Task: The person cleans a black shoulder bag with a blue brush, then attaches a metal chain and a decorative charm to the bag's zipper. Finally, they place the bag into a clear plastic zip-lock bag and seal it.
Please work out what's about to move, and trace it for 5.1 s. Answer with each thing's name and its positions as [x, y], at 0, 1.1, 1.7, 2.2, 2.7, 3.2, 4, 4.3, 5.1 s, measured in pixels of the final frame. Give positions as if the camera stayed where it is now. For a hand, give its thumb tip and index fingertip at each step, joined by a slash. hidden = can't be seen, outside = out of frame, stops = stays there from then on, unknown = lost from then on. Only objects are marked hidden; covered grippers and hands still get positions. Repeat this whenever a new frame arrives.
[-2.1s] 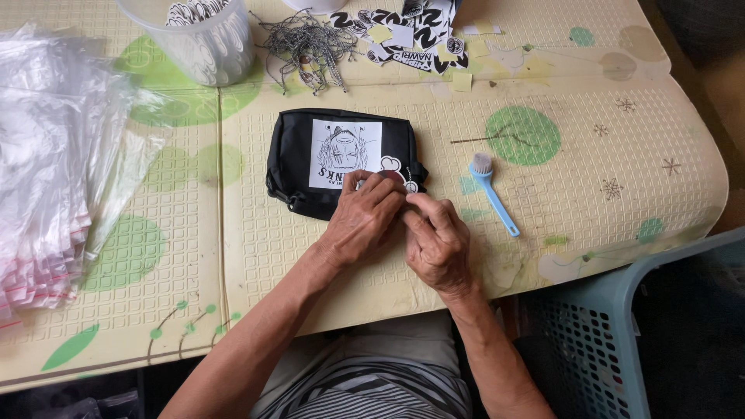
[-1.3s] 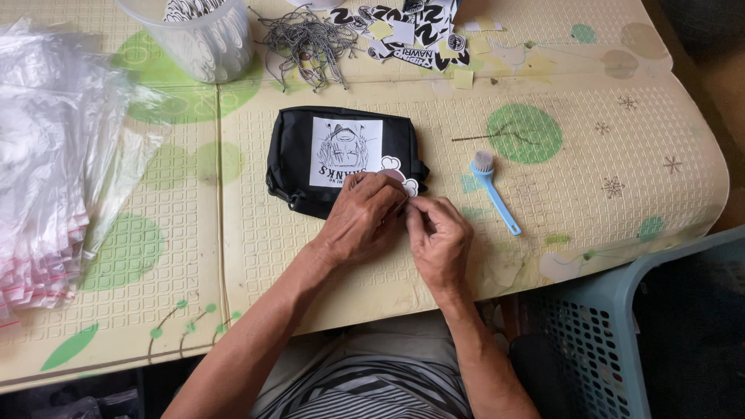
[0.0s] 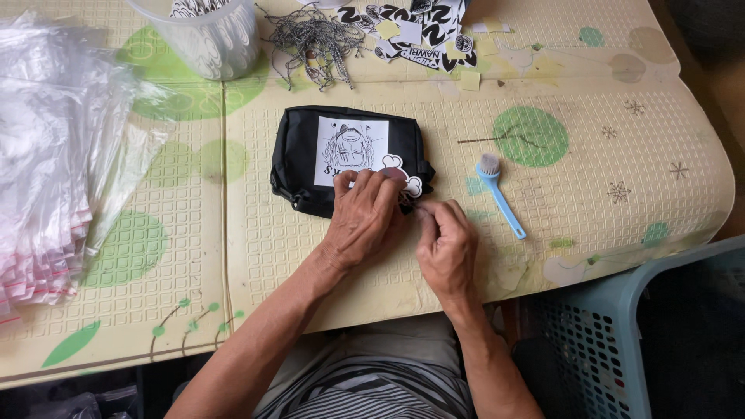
NAWRI logo sticker: [421, 56] [421, 56] [421, 56] [421, 56] [413, 54] [408, 55] hidden hidden [341, 154]
left hand: [397, 200]/[399, 190] [391, 203]/[384, 196] [321, 177]/[296, 160] [308, 192]/[293, 176] [307, 189]/[291, 177] [306, 186]/[291, 176] [303, 186]/[288, 176] [295, 177]/[275, 165] [329, 150]/[330, 143]
right hand: [425, 208]/[417, 210] [418, 219]/[412, 221] [407, 207]/[418, 192] [451, 86]/[452, 82] [430, 56]/[422, 56] [426, 63]/[422, 65] [425, 73]/[418, 70] [413, 74]/[403, 72] [352, 143]/[353, 131]

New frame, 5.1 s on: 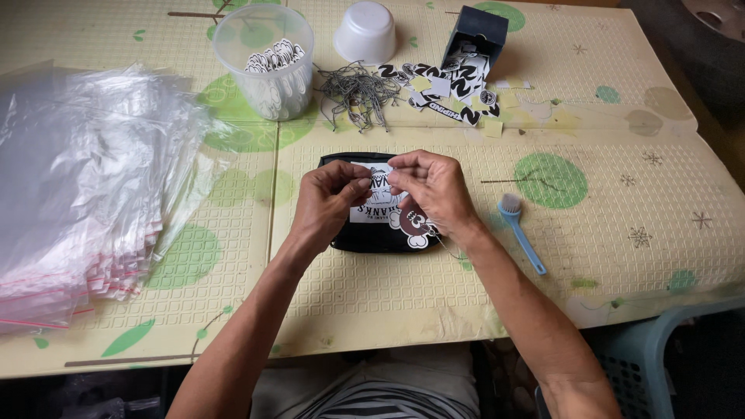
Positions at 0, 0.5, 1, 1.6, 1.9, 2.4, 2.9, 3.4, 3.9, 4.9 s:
black pouch with white printed patch: [382, 204] [382, 204] [382, 203] [382, 202] [384, 205] [400, 212] [415, 226] [416, 226] [413, 232] [390, 216]
red skull-and-crossbones charm with cord: [416, 221] [416, 221] [416, 221] [416, 221] [420, 222] [436, 232] [454, 245] [456, 246] [454, 252] [427, 234]
NAWRI logo sticker: [380, 183] [379, 187] [373, 187] [374, 191] [376, 195] [390, 203] [404, 217] [409, 217] [407, 222] [382, 207]
clear zip-lock bag with red strip: hidden hidden hidden hidden [126, 189] [28, 219] [185, 223] [207, 199] [244, 200] [261, 210]
left hand: [368, 180]/[369, 174] [371, 176]/[367, 174] [346, 187]/[335, 175] [337, 187]/[334, 176] [318, 188]/[305, 169] [79, 208]/[71, 224] [187, 177]/[198, 193] [303, 204]/[298, 202] [326, 200]/[329, 201] [326, 195]/[330, 198]
right hand: [390, 174]/[391, 164] [389, 187]/[392, 182] [390, 179]/[386, 183] [431, 185]/[443, 170] [435, 191]/[441, 172] [445, 203]/[457, 181] [461, 217]/[468, 191] [470, 215]/[480, 195] [472, 218]/[478, 193] [443, 193]/[450, 174]

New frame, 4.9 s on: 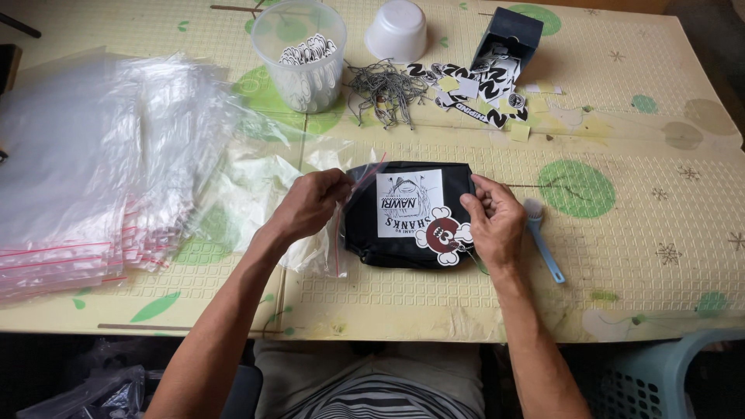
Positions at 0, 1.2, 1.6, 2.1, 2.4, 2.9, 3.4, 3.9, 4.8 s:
black pouch with white printed patch: [409, 214] [385, 214] [401, 216] [370, 214] [379, 210] [360, 194] [325, 186] [295, 183] [354, 197]
red skull-and-crossbones charm with cord: [443, 235] [409, 240] [420, 246] [388, 241] [399, 238] [379, 223] [349, 214] [320, 210] [384, 219]
NAWRI logo sticker: [400, 205] [385, 202] [392, 203] [366, 203] [362, 197] [356, 185] [321, 177] [293, 173] [345, 185]
clear zip-lock bag with red strip: [285, 198] [288, 191] [299, 191] [293, 188] [303, 182] [295, 176] [294, 173] [278, 179] [362, 212]
left hand: [347, 188]/[351, 192] [380, 211]/[381, 196] [378, 216]/[355, 192] [346, 211]/[347, 200] [374, 198]/[373, 185] [368, 242]/[346, 220] [336, 250]/[341, 243] [351, 258]/[358, 251] [260, 198]/[249, 195]
right hand: [463, 195]/[472, 177] [440, 209]/[448, 201] [453, 215]/[463, 210] [422, 212]/[431, 205] [433, 207]/[442, 202] [412, 199]/[422, 194] [376, 192]/[384, 187] [359, 190]/[358, 181] [412, 198]/[418, 185]

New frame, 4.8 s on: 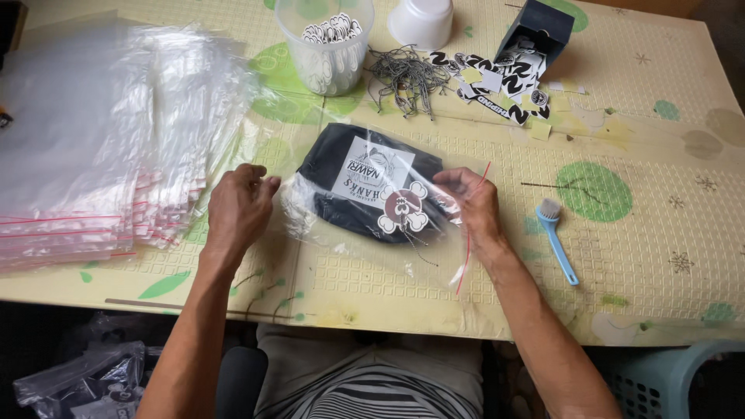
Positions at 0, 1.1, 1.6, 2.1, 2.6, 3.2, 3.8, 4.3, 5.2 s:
black pouch with white printed patch: [372, 184] [382, 193] [384, 185] [383, 185] [383, 198] [384, 196] [373, 197] stops
red skull-and-crossbones charm with cord: [403, 208] [426, 209] [425, 202] [419, 207] [426, 211] [426, 208] [407, 211] stops
NAWRI logo sticker: [364, 171] [377, 183] [378, 174] hidden hidden [374, 186] [361, 186] stops
left hand: [277, 179]/[265, 175] [299, 125]/[293, 126] [304, 118]/[297, 110] [302, 123]/[286, 118] [303, 126]/[290, 118] [309, 195]/[287, 174] [328, 186]/[305, 159] [343, 124]/[336, 109] [315, 105]/[304, 87]
right hand: [432, 188]/[438, 176] [510, 116]/[507, 138] [484, 134]/[492, 130] [361, 165]/[366, 140] [349, 167]/[350, 145] [446, 219]/[468, 191] [440, 207]/[439, 198] [462, 151]/[462, 137] [491, 121]/[492, 124]

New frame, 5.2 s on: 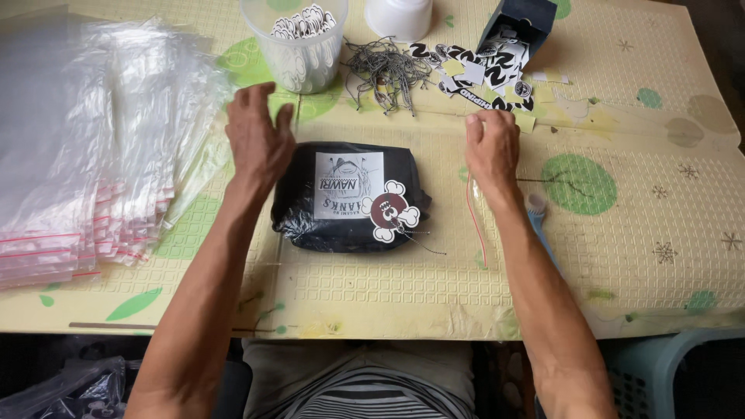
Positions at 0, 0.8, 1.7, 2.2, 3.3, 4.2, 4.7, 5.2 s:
left hand: [288, 107]/[274, 88] [417, 210]/[408, 161] [376, 212]/[362, 154] [390, 200]/[372, 154] [452, 128]/[459, 130] [451, 128]/[465, 126] [466, 126]/[469, 124] [471, 119]/[472, 121]
right hand: [473, 118]/[474, 120] [410, 168]/[421, 146] [358, 191]/[370, 156] [379, 175]/[376, 153] [471, 130]/[466, 135] [462, 135]/[456, 138] stops

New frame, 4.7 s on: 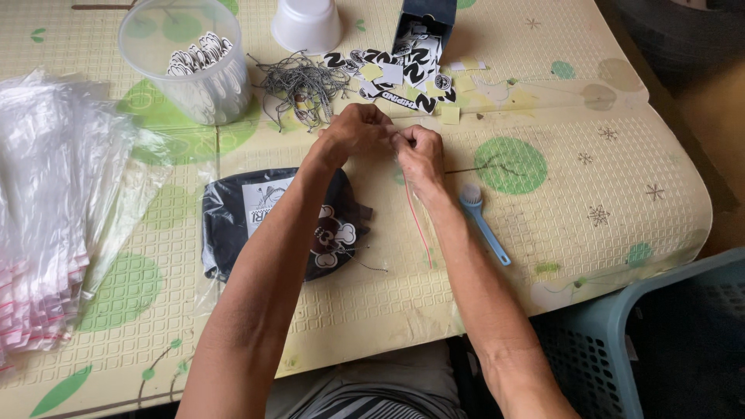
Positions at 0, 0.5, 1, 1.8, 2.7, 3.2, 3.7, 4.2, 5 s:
left hand: [392, 131]/[395, 129] [393, 125]/[395, 126] [397, 133]/[390, 119] [399, 138]/[389, 123] [399, 132]/[385, 117] [393, 140]/[386, 117] [394, 145]/[386, 123] [394, 143]/[388, 125] [386, 147]/[388, 131]
right hand: [392, 140]/[389, 144] [396, 139]/[392, 145] [397, 143]/[395, 147] [402, 146]/[396, 153] [400, 154]/[399, 160] [398, 157]/[397, 161] [409, 178]/[406, 181] [415, 200]/[414, 206] [426, 230]/[432, 246]

